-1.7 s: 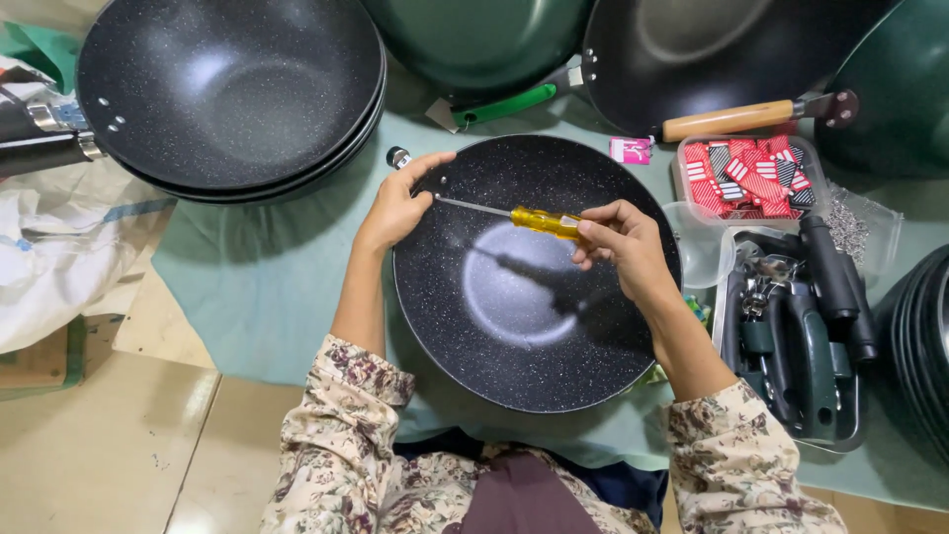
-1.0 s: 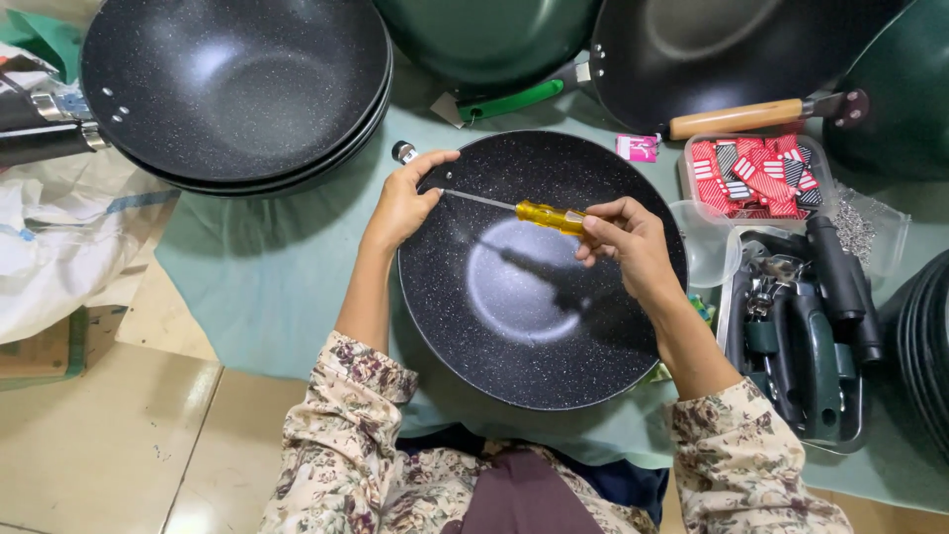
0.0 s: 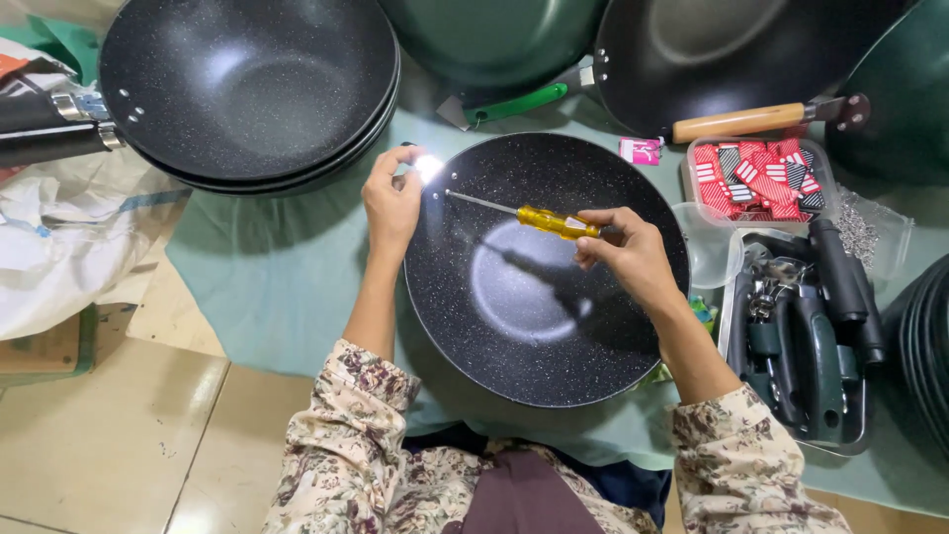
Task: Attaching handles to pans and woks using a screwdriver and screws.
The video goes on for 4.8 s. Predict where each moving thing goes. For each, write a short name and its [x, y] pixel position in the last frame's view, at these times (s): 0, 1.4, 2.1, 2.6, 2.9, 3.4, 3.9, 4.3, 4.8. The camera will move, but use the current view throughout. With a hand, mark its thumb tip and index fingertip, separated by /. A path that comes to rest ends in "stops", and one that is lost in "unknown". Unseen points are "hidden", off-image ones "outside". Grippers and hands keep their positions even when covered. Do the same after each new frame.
left hand: [414, 181]/[424, 153] [449, 191]/[412, 157] [445, 189]/[413, 159] [444, 191]/[414, 164] [445, 191]/[415, 167] [446, 190]/[413, 165] [437, 202]/[400, 179] stops
right hand: [581, 245]/[584, 219] [580, 243]/[581, 209] [579, 240]/[583, 207] [576, 248]/[575, 219] [581, 238]/[576, 224] [580, 245]/[580, 215] [582, 215]/[576, 207] stops

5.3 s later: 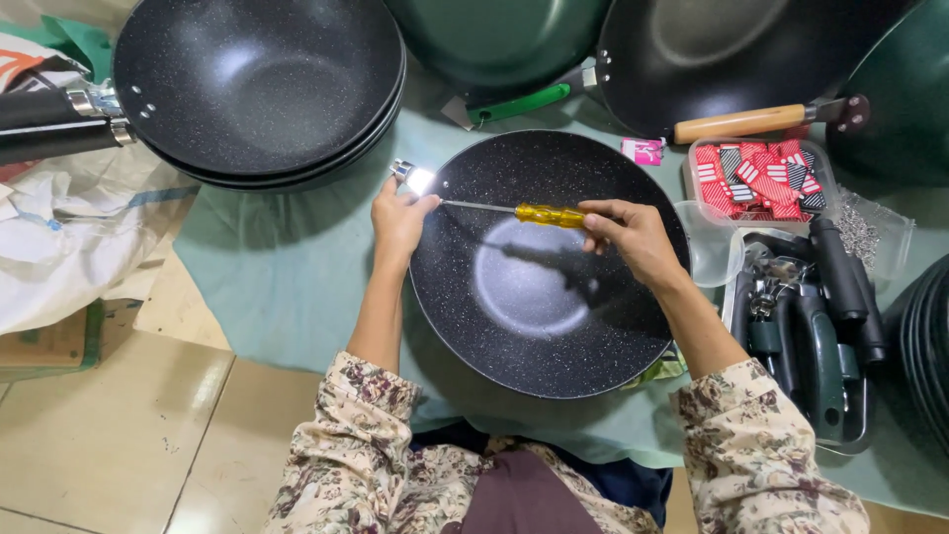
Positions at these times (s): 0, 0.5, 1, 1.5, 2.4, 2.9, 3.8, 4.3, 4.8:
left hand: [441, 200]/[407, 177] [439, 201]/[406, 177] [439, 201]/[405, 176] [439, 198]/[405, 176] [417, 200]/[379, 174] [416, 201]/[381, 173] stops
right hand: [585, 220]/[581, 207] [586, 210]/[577, 203] [585, 213]/[575, 206] [579, 219]/[575, 202] [576, 223]/[569, 208] [572, 227]/[566, 212] [573, 238]/[568, 203] [575, 228]/[570, 214] [572, 237]/[567, 207]

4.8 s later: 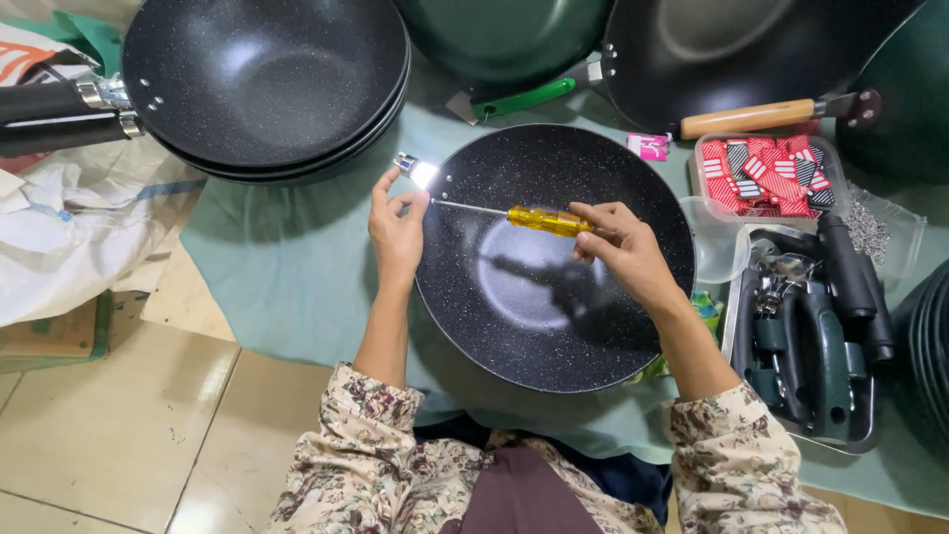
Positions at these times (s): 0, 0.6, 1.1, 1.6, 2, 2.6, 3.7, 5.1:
yellow-handled screwdriver: [528, 217] [526, 216] [526, 215] [526, 217] [526, 216] [528, 221] [546, 215] [712, 352]
left hand: [423, 196]/[394, 169] [421, 199]/[400, 165] [421, 198]/[400, 163] [421, 197]/[402, 161] [420, 199]/[400, 166] [421, 201]/[408, 167] [434, 207]/[426, 182] [706, 426]/[731, 393]
right hand: [579, 234]/[575, 203] [581, 226]/[576, 210] [581, 229]/[577, 206] [578, 226]/[573, 211] [576, 231]/[573, 207] [577, 232]/[573, 216] [594, 239]/[594, 218] [692, 427]/[699, 403]

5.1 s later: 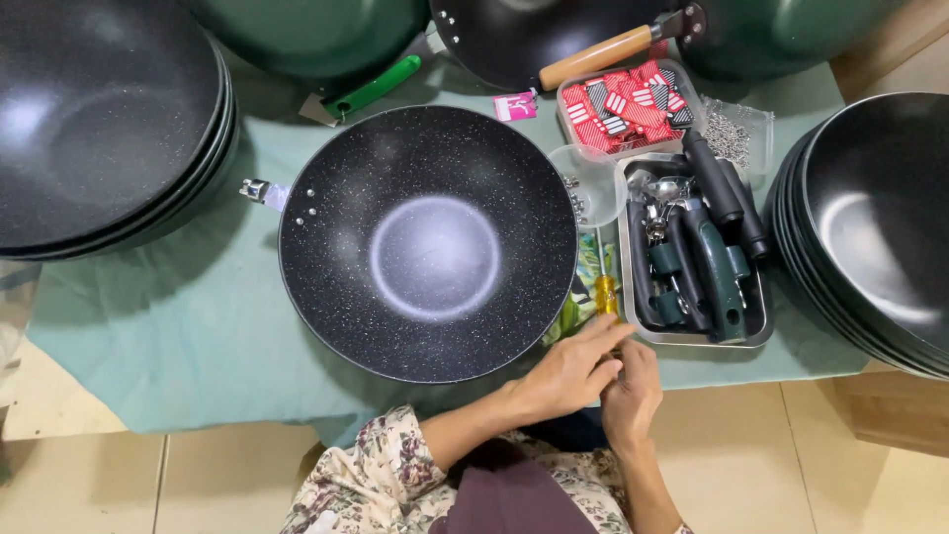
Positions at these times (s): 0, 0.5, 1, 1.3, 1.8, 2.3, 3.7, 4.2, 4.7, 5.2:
black speckled wok: [427, 243] [429, 244] [401, 258] [387, 245] [403, 216] [385, 190] stops
black cylindrical pan handle: [710, 177] [710, 177] [710, 177] [710, 177] [710, 177] [710, 177] [668, 230] [635, 233] [628, 234] [626, 231]
left hand: [615, 360]/[631, 322] [528, 351]/[554, 308] [365, 403]/[385, 393] [289, 366]/[288, 295] [326, 313]/[279, 277] [259, 229]/[242, 205] [560, 232]/[564, 208] [558, 233]/[562, 210] [556, 233]/[560, 210] [563, 240]/[564, 202]
right hand: [616, 361]/[617, 337] [608, 328]/[614, 309] [547, 210]/[549, 194] [519, 217]/[531, 168] [494, 312]/[518, 267] [593, 291]/[591, 263] [728, 242]/[725, 219] [683, 244]/[682, 218] [678, 248]/[685, 215] [673, 244]/[685, 204]

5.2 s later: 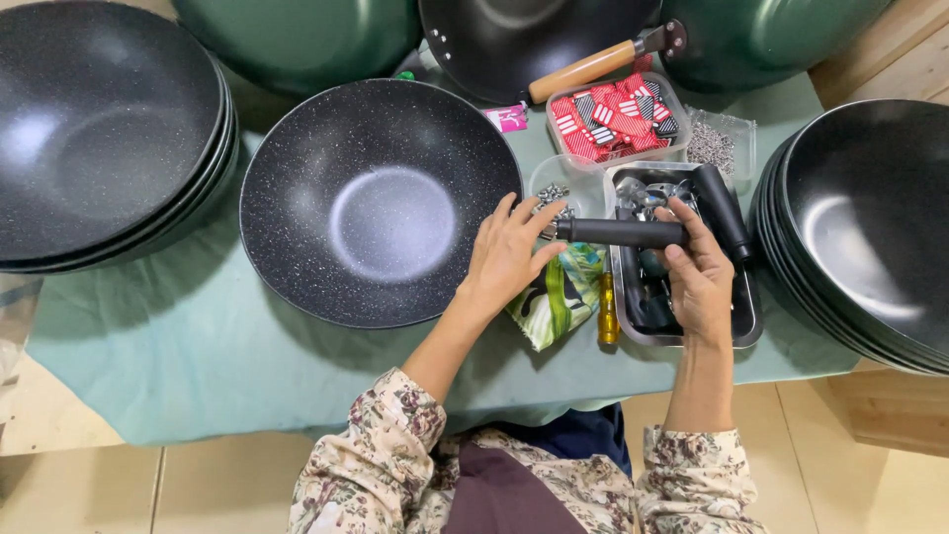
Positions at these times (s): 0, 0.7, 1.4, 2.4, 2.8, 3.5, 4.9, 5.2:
black cylindrical pan handle: [623, 233] [609, 227] stops
green handle end cap with ring bolt: hidden hidden hidden [692, 259] [691, 259] [754, 303] [679, 231] [677, 231]
right hand: [669, 245]/[679, 206] [658, 257]/[671, 195] [722, 272]/[732, 263] [711, 293]/[719, 265] [696, 297]/[697, 289] [785, 328]/[782, 314] [695, 229]/[709, 199] [700, 222]/[725, 197]

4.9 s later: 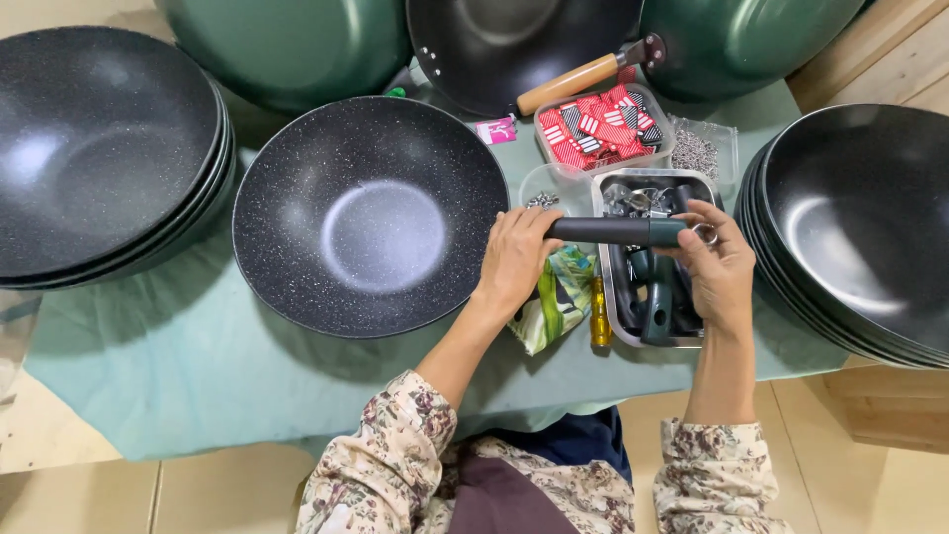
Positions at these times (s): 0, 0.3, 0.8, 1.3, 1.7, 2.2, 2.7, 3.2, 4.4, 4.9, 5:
black cylindrical pan handle: [596, 230] [595, 230] [589, 230] [584, 225] [583, 226] stops
left hand: [561, 242]/[560, 214] [562, 244]/[561, 212] [647, 252]/[655, 215] [649, 245]/[650, 208] [649, 245]/[647, 209] [648, 246]/[646, 209] stops
right hand: [684, 231]/[696, 202] [689, 224]/[711, 200] [687, 222]/[682, 221] [692, 233]/[705, 203] [712, 219]/[705, 209] [696, 220]/[690, 212] [697, 238]/[694, 218] [695, 227]/[692, 211] [685, 207]/[678, 245] [677, 228]/[679, 218] [679, 224]/[675, 226]

